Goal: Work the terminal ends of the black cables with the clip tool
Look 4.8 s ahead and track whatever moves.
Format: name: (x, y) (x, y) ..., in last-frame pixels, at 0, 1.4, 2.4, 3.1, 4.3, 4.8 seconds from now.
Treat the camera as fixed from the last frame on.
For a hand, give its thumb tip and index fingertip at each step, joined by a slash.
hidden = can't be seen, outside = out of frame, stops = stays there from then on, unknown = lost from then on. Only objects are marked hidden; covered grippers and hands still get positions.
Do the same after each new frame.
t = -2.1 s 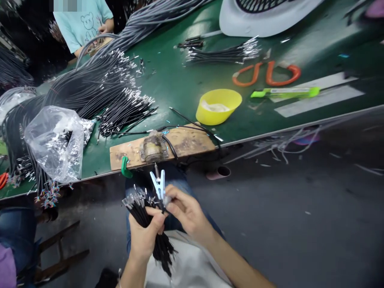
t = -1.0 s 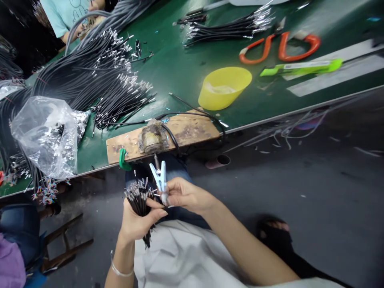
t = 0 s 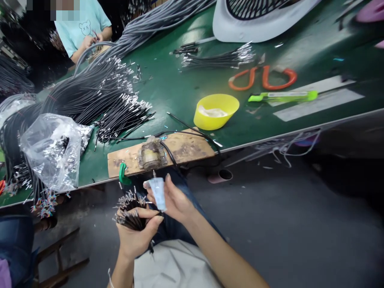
bundle of short black cables: (134, 219) (150, 239) (135, 227) (138, 220) (150, 241) (151, 242)
left hand: (159, 216)/(153, 216) (155, 216)/(160, 231) (161, 225)/(158, 225) (160, 213)/(157, 213) (162, 227)/(158, 226) (157, 221)/(161, 233)
right hand: (165, 174)/(148, 187) (162, 213)/(161, 217) (161, 180)/(152, 188) (161, 180)/(148, 186) (159, 213)/(164, 229) (162, 214)/(159, 217)

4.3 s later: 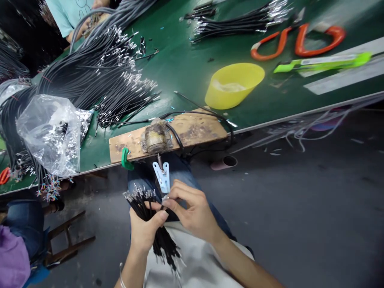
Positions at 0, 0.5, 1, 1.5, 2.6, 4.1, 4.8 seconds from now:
bundle of short black cables: (153, 222) (154, 224) (155, 222) (146, 216) (141, 210) (152, 223) (154, 221)
left hand: (165, 209)/(161, 209) (160, 204)/(163, 215) (168, 206)/(166, 211) (164, 206)/(164, 207) (167, 211)/(163, 211) (160, 206)/(162, 212) (171, 209)/(166, 218)
right hand: (163, 196)/(167, 211) (166, 197)/(163, 200) (173, 198)/(167, 205) (171, 193)/(173, 203) (166, 176)/(164, 185) (166, 196)/(167, 209) (168, 194)/(172, 204)

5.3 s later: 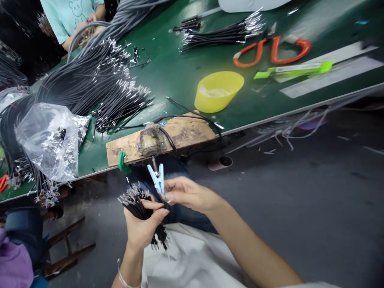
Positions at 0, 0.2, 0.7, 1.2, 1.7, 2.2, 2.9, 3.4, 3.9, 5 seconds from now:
bundle of short black cables: (144, 213) (136, 210) (139, 208) (154, 223) (153, 231) (154, 230) (151, 224) (136, 213) (141, 209) (141, 218)
left hand: (166, 209)/(164, 210) (162, 209)/(157, 209) (159, 201)/(154, 201) (170, 215)/(175, 221) (157, 209)/(158, 217) (156, 203)/(160, 220) (165, 209)/(164, 216) (155, 207)/(153, 207) (160, 203)/(160, 204) (162, 208)/(162, 208)
right hand: (164, 194)/(160, 197) (162, 168)/(151, 175) (164, 162)/(150, 172) (158, 207)/(162, 213) (161, 199)/(162, 209) (162, 201)/(159, 209) (164, 201)/(164, 205) (154, 164)/(151, 178) (168, 162)/(155, 177) (164, 167)/(154, 177)

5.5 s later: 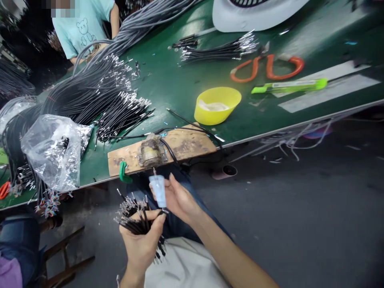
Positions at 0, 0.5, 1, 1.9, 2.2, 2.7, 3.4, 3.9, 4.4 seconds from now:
bundle of short black cables: (139, 224) (151, 237) (153, 244) (149, 238) (142, 230) (139, 222) (144, 230) (151, 239) (153, 240)
left hand: (161, 214)/(163, 215) (170, 231)/(173, 247) (160, 223)/(161, 228) (165, 225)/(164, 228) (160, 220)/(157, 220) (160, 214)/(154, 214) (162, 222)/(159, 222) (165, 221)/(167, 225) (157, 220)/(160, 235)
right hand: (169, 175)/(156, 189) (156, 220)/(158, 227) (162, 213)/(160, 226) (164, 215)/(165, 221) (156, 183)/(161, 192) (163, 173)/(146, 186) (171, 190)/(166, 196) (157, 213)/(160, 215) (160, 209)/(156, 213)

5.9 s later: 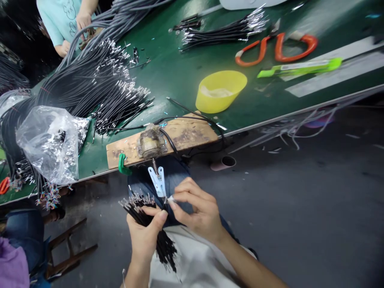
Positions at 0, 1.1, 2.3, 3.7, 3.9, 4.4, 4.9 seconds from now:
bundle of short black cables: (151, 226) hidden (152, 226) (143, 222) (142, 218) (144, 225) (155, 234)
right hand: (170, 198)/(173, 207) (158, 166)/(146, 173) (156, 199)/(162, 213) (164, 173)/(162, 185) (155, 167)/(149, 180) (173, 184)/(163, 189) (163, 231)/(164, 229)

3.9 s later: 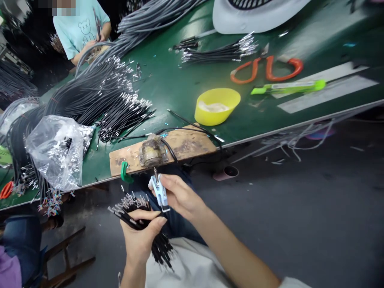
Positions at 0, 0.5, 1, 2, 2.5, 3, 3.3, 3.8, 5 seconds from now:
bundle of short black cables: (144, 226) (146, 234) (156, 245) (162, 248) (158, 243) (151, 235) (144, 229) (149, 236) (154, 242)
left hand: (163, 217)/(159, 215) (165, 223)/(162, 225) (165, 224)/(165, 228) (170, 222)/(173, 229) (165, 221)/(170, 227) (167, 225)/(164, 224) (158, 216)/(154, 214) (162, 219)/(162, 218) (165, 223)/(171, 235)
right hand: (157, 175)/(151, 189) (174, 193)/(164, 197) (165, 240)/(166, 240) (164, 211)/(168, 221) (166, 213)/(169, 222) (167, 196)/(167, 204) (160, 178)/(148, 188) (170, 194)/(163, 199) (165, 214)/(161, 217)

